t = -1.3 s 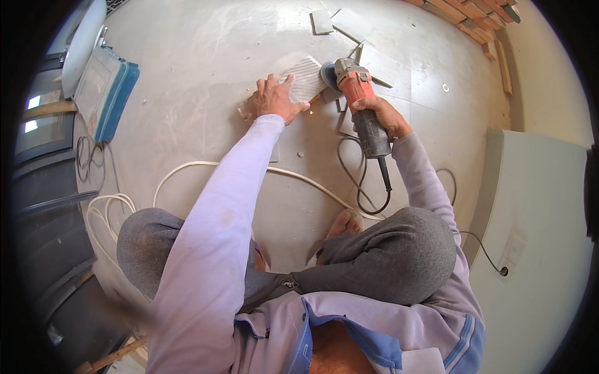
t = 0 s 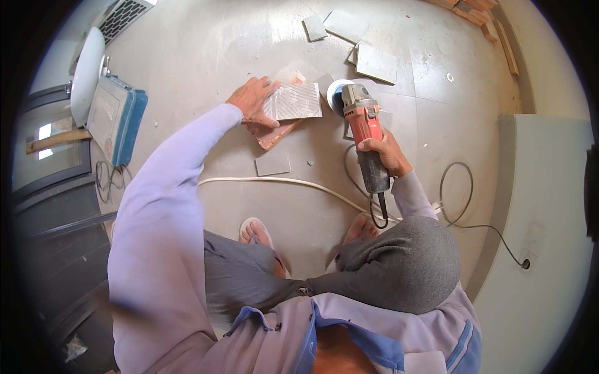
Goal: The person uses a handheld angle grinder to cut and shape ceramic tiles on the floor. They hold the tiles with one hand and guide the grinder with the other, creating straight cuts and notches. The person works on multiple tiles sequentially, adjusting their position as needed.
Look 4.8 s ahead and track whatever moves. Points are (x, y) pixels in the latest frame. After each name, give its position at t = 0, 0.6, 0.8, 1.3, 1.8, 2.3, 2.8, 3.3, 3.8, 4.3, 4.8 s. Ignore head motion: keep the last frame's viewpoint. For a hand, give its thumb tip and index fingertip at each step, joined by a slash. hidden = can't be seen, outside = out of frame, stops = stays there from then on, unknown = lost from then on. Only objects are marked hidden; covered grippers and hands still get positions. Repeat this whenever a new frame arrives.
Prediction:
red and black angle grinder: (365, 131) (357, 129) (360, 128) (348, 80) (328, 77) (319, 77) (317, 77) (317, 78) (316, 77) (319, 76) (321, 75)
ribbed white ceramic tile: (293, 101) (287, 104) (297, 93) (306, 106) (316, 94) (315, 96) (317, 96) (320, 96) (324, 94) (323, 94) (319, 94)
left hand: (270, 124)/(278, 81) (263, 117)/(275, 84) (298, 123)/(276, 89) (323, 142)/(297, 106) (329, 125)/(314, 103) (329, 128)/(322, 108) (330, 126)/(322, 107) (333, 124)/(323, 107) stops
right hand: (362, 144)/(359, 133) (354, 145)/(352, 132) (355, 141)/(355, 133) (340, 87)/(346, 92) (320, 86)/(330, 87) (309, 86)/(323, 86) (309, 86)/(324, 88) (309, 86)/(324, 90) (307, 84)/(324, 88) (310, 84)/(326, 87) (313, 83)/(330, 84)

